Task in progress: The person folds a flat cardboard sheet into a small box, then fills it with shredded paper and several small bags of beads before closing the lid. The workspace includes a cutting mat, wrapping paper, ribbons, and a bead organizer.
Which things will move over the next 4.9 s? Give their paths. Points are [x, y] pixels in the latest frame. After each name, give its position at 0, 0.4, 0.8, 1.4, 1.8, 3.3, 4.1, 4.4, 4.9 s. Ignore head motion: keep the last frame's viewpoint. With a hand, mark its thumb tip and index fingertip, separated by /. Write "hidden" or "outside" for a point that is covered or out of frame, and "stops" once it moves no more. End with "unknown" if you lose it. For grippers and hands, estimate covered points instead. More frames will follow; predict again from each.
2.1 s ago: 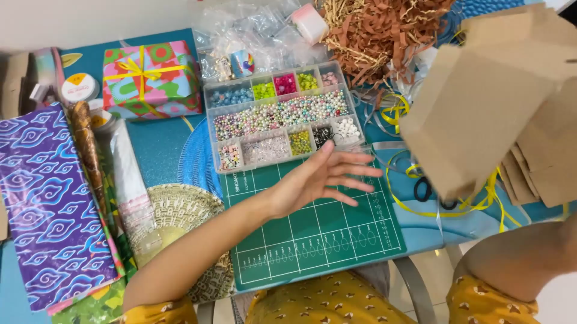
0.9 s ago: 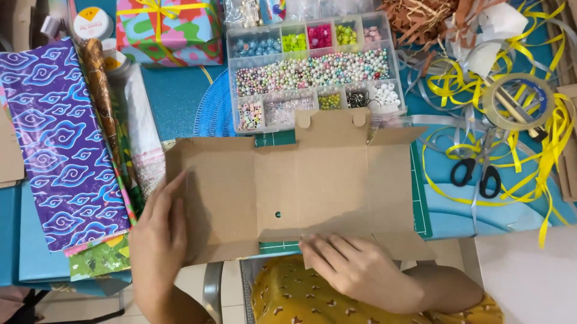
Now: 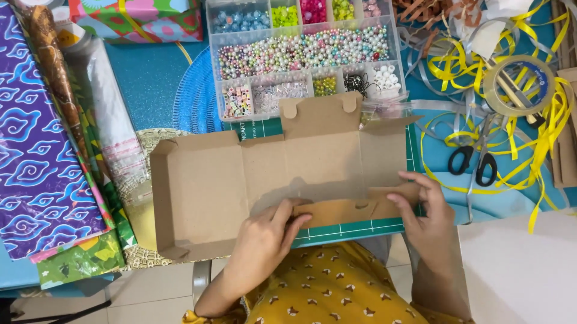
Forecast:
left hand: [307, 219]/[302, 209] [302, 199]/[293, 200] [327, 222]/[335, 207] [338, 219]/[340, 191] [320, 215]/[335, 191] [291, 227]/[285, 216] [277, 212]/[274, 202] [302, 252]/[303, 221] [239, 234]/[231, 234]
right hand: [391, 198]/[401, 175] [390, 186]/[391, 179] [393, 179]/[389, 171] [383, 183]/[386, 167] [356, 251]/[368, 190] [337, 250]/[327, 200] [343, 210]/[323, 203] [342, 212]/[321, 204] [328, 225]/[322, 205]

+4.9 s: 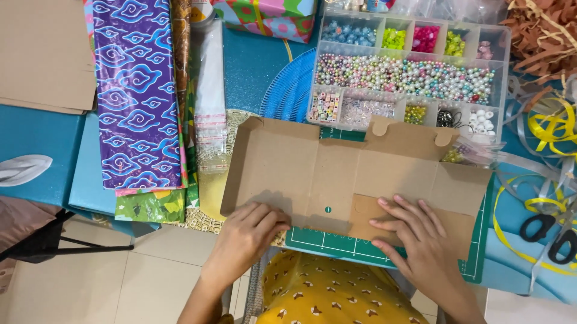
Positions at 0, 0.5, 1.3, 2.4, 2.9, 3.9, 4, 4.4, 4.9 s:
left hand: [290, 226]/[283, 223] [298, 213]/[283, 208] [309, 251]/[277, 202] [236, 204]/[222, 183] [258, 172]/[249, 143] [238, 204]/[253, 182] [240, 187]/[251, 182] [249, 192]/[274, 116] [243, 187]/[260, 130]
right hand: [374, 245]/[374, 223] [361, 258]/[337, 231] [338, 277]/[325, 221] [337, 272]/[325, 222] [337, 270]/[325, 223] [340, 271]/[326, 225] [340, 269]/[326, 224] stops

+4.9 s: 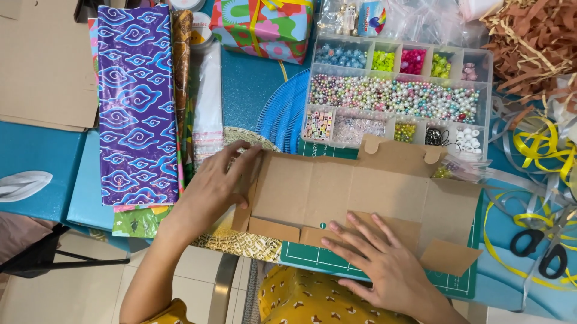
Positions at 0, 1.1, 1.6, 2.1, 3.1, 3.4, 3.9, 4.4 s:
left hand: [241, 202]/[258, 148] [245, 199]/[261, 157] [306, 232]/[283, 159] [317, 247]/[318, 161] [306, 203]/[309, 175] [263, 161]/[249, 151] [247, 153]/[263, 147] [250, 155]/[247, 153]
right hand: [336, 282]/[323, 238] [337, 282]/[324, 238] [337, 281]/[323, 237] [338, 280]/[323, 239] [327, 247]/[345, 190] stops

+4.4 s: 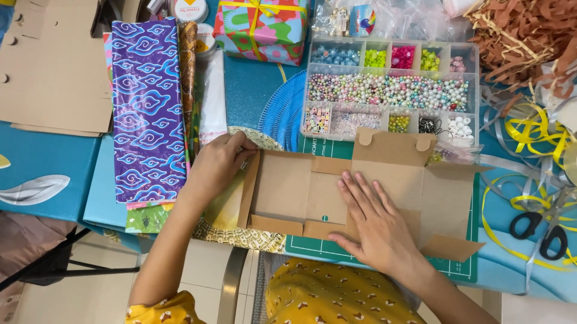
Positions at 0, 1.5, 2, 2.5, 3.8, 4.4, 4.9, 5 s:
brown cardboard box blank: [353, 193] [354, 194] [354, 198] [368, 201] [375, 202] [375, 206] [371, 207] [370, 208]
left hand: [251, 151]/[248, 149] [261, 157]/[255, 150] [261, 164]/[252, 154] [279, 143]/[295, 168] [366, 230]/[354, 180] [378, 230]/[355, 172] [386, 240]/[394, 191] [394, 245]/[412, 205]
right hand: [326, 236]/[339, 180] [326, 236]/[341, 180] [326, 241]/[338, 185] [319, 242]/[333, 186] [434, 231]/[445, 208] [408, 212]/[458, 170] [405, 216]/[408, 202] [408, 215]/[410, 203]

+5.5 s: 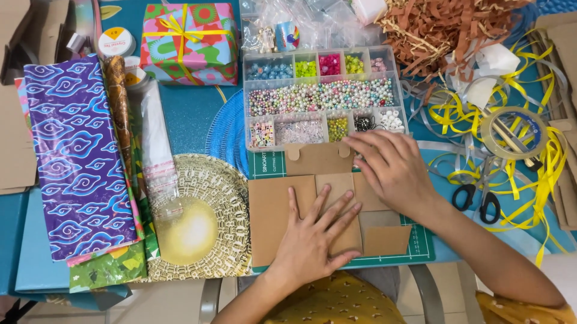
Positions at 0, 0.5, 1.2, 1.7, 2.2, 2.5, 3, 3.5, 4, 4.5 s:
brown cardboard box blank: [326, 212] [328, 215] [323, 212] [320, 213] [323, 215] [323, 213] [306, 213] [302, 216] stops
left hand: [362, 254]/[361, 204] [357, 252]/[359, 227] [353, 241]/[325, 186] [319, 223]/[312, 194] [352, 247]/[350, 197] [352, 247]/[350, 198] [351, 250]/[338, 194] [313, 224]/[301, 187] [313, 228]/[302, 185] [324, 242]/[296, 192]
right hand: [356, 159]/[346, 139] [348, 190]/[335, 183] [363, 212]/[346, 194] [376, 256]/[379, 196] [372, 208]/[390, 177] [375, 204]/[373, 192] [337, 252]/[350, 183] [309, 213]/[316, 174] [313, 227]/[314, 187] [312, 237]/[312, 194]

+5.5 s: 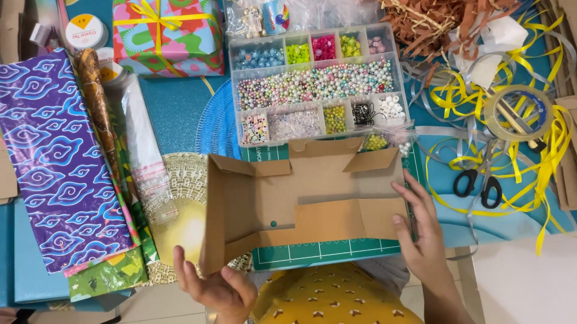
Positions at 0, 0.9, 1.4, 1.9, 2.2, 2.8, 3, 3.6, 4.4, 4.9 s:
brown cardboard box blank: [305, 200] [298, 199] [280, 202] [277, 203] [278, 203] [278, 204] [277, 203] [278, 206] [283, 203] [301, 198]
left hand: [221, 270]/[187, 265] [330, 252]/[330, 247] [352, 247]/[357, 236] [349, 242]/[358, 230] [347, 244]/[363, 233] [347, 243]/[365, 234] [349, 243]/[365, 235] [338, 240]/[360, 233] [271, 247]/[262, 250] [320, 253]/[316, 241]
right hand: [396, 214]/[393, 185] [410, 216]/[408, 213] [361, 257]/[369, 239] [367, 248]/[366, 247] [365, 257]/[366, 253] [366, 253]/[368, 249] [365, 252]/[367, 250] [364, 244]/[369, 235] [327, 249]/[325, 246] [324, 260]/[325, 256]

